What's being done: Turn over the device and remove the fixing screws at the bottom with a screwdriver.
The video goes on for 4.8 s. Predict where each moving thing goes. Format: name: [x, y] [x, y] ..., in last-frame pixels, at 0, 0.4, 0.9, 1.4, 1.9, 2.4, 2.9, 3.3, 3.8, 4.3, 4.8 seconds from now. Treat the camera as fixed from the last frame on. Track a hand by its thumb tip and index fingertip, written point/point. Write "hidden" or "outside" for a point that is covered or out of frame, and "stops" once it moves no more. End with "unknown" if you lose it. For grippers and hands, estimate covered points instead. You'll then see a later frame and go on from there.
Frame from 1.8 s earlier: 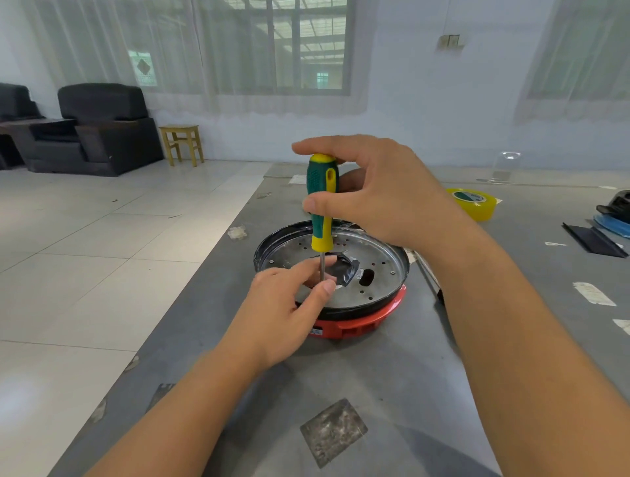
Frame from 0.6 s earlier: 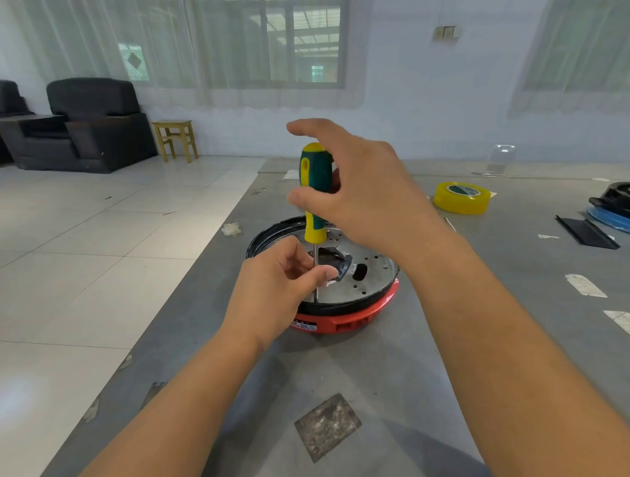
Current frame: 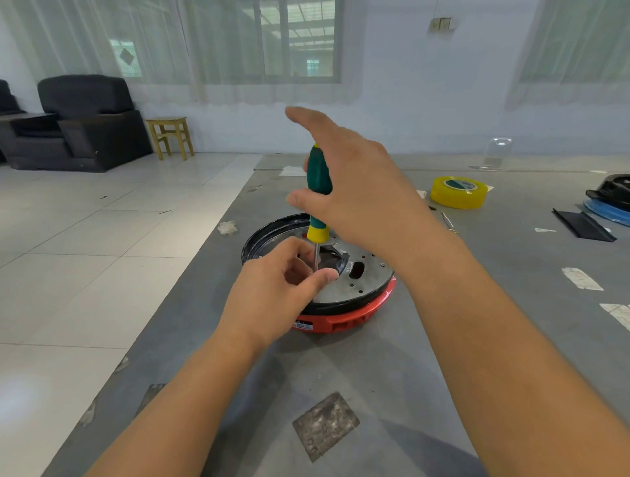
green and yellow screwdriver: [318, 222] [316, 223] [318, 227] [323, 222] [330, 219] [336, 219] [341, 219] [353, 217] [323, 208] [305, 233] [401, 209]
small silver screw: hidden hidden hidden hidden hidden hidden hidden [312, 274] [285, 236] hidden hidden
left hand: [335, 269]/[320, 260] [326, 277]/[313, 272] [317, 284]/[321, 272] [321, 287]/[328, 277] [322, 302]/[320, 287] [309, 306]/[314, 295] [306, 302]/[310, 306] [309, 266]/[312, 270] [277, 228]/[287, 236] [271, 241]/[289, 243] [289, 267]/[294, 267]
right hand: [291, 191]/[289, 108] [286, 178]/[291, 126] [306, 202]/[292, 124] [310, 196]/[304, 139] [305, 185]/[317, 132] [311, 185]/[325, 139] [316, 186]/[327, 145] [333, 177]/[331, 133] [298, 220]/[293, 217] [280, 243]/[285, 242] [393, 219]/[390, 224]

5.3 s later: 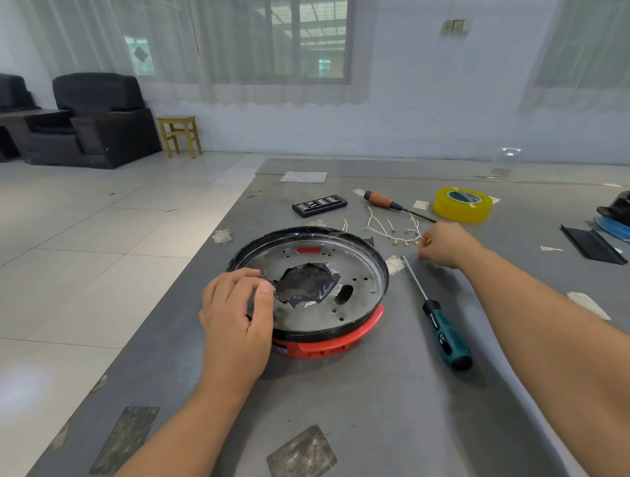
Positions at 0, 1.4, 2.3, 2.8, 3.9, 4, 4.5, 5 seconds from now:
green and yellow screwdriver: hidden [356, 240] [366, 231] [353, 240] [339, 243] [339, 243] [330, 243] [331, 244]
round red and black device with metal plate: [308, 289] [304, 288] [291, 291] [268, 292] [279, 278] [280, 277] [279, 280] [277, 283]
left hand: [262, 284]/[275, 289] [319, 302]/[322, 324] [306, 334]/[318, 332] [319, 342]/[316, 318] [299, 345]/[302, 327] stops
right hand: [425, 250]/[427, 253] [345, 201]/[354, 194] [355, 217]/[380, 172] [341, 225]/[362, 175] [329, 228]/[345, 175] [329, 228]/[345, 175] [319, 231]/[332, 171] [320, 234]/[331, 173]

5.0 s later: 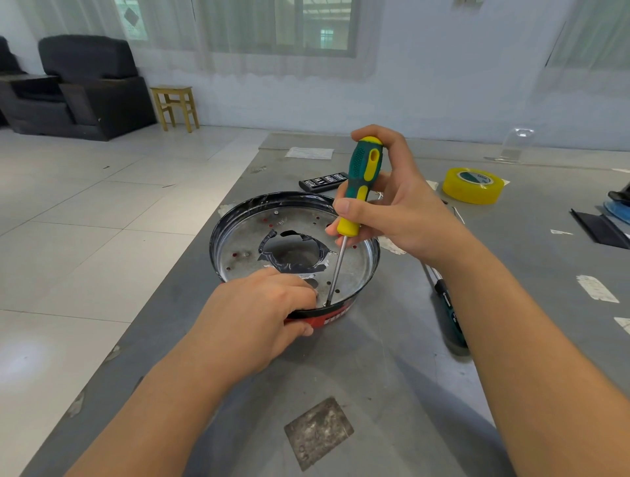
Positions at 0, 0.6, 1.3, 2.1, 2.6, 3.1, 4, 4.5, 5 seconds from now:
green and yellow screwdriver: [350, 220] [353, 219] [344, 222] [336, 225] [344, 227] [344, 228] [331, 228] [331, 232] [334, 232]
left hand: [315, 322]/[313, 306] [315, 321]/[315, 302] [315, 321]/[320, 295] [314, 322]/[310, 304] [315, 321]/[308, 307] [322, 315]/[308, 308] [319, 311]/[300, 310] stops
right hand: [340, 209]/[354, 145] [341, 208]/[356, 144] [335, 215]/[339, 144] [308, 179]/[322, 169] [342, 197]/[319, 186] [332, 194]/[327, 176] [315, 183]/[309, 170] [320, 194]/[304, 172] [330, 203]/[309, 180]

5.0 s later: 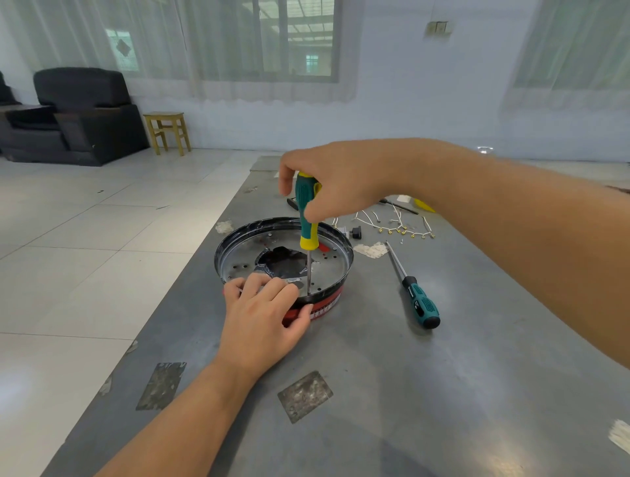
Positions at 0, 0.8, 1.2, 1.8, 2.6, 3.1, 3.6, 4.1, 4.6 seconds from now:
green and yellow screwdriver: [309, 236] [315, 232] [315, 232] [310, 232] [316, 228] [324, 226] [334, 215] [359, 226] [357, 233]
left hand: [304, 305]/[289, 306] [314, 299]/[306, 290] [315, 296]/[308, 285] [314, 295]/[307, 283] [316, 294]/[309, 282] [315, 295]/[308, 282] [300, 276]/[306, 276] [302, 291]/[315, 287] [306, 288]/[311, 290]
right hand: [305, 214]/[289, 198] [294, 193]/[300, 195] [289, 183]/[308, 189] [292, 197]/[291, 189] [303, 200]/[302, 185] [330, 205]/[319, 191] [345, 191]/[334, 177] [372, 210]/[373, 196] [375, 218]/[375, 204]

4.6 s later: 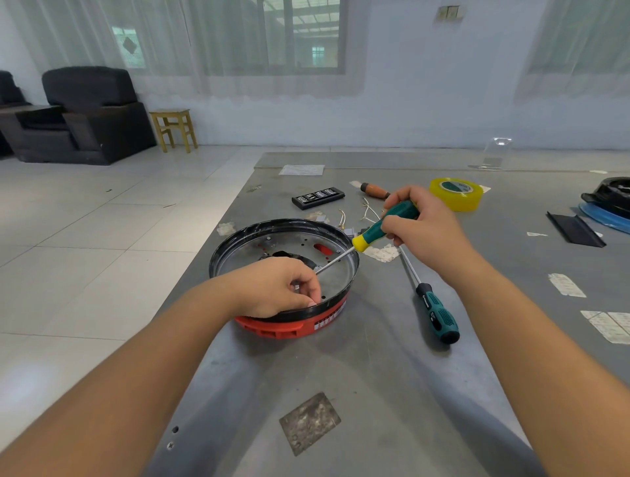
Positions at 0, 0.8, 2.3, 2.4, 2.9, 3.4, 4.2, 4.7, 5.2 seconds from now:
green and yellow screwdriver: [366, 238] [396, 181] [433, 240] [435, 240] [427, 237] [443, 244] [370, 245] [372, 249] [358, 238]
round red and black device with metal plate: [285, 275] [285, 275] [284, 273] [284, 273] [284, 272] [273, 278] [265, 280] [259, 283] [264, 276]
small silver screw: hidden [313, 250] hidden hidden [411, 243] [405, 244] stops
left hand: [311, 300]/[316, 301] [305, 250]/[309, 254] [335, 304]/[322, 307] [333, 301]/[321, 305] [332, 308]/[322, 306] [314, 325]/[307, 315] [289, 323]/[310, 299] [317, 313]/[306, 302] [300, 313]/[290, 266]
right hand: [386, 222]/[386, 207] [432, 137]/[449, 133] [429, 246]/[428, 249] [430, 244]/[432, 247] [416, 240]/[419, 241] [391, 217]/[392, 214] [353, 198]/[350, 184] [353, 210]/[351, 187] [344, 219]/[347, 166]

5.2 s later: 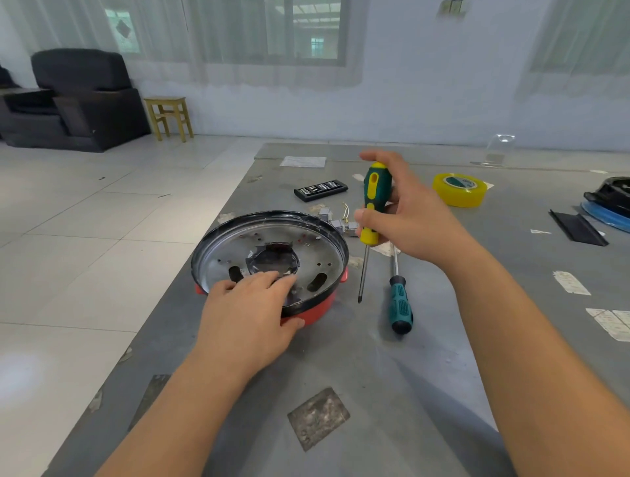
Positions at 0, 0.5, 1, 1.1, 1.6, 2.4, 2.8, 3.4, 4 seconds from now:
green and yellow screwdriver: [370, 230] [362, 213] [355, 222] [355, 222] [341, 224] [315, 224] [322, 220] [320, 222] [319, 224]
left hand: [307, 306]/[297, 258] [307, 300]/[313, 260] [306, 300]/[311, 261] [307, 300]/[312, 261] [308, 300]/[313, 263] [313, 298]/[308, 268] stops
right hand: [355, 210]/[361, 156] [356, 194]/[377, 143] [349, 201]/[366, 151] [349, 201]/[367, 152] [324, 201]/[349, 158] [304, 188]/[289, 182] [305, 171]/[313, 173] [311, 183]/[305, 178] [300, 179]/[311, 178]

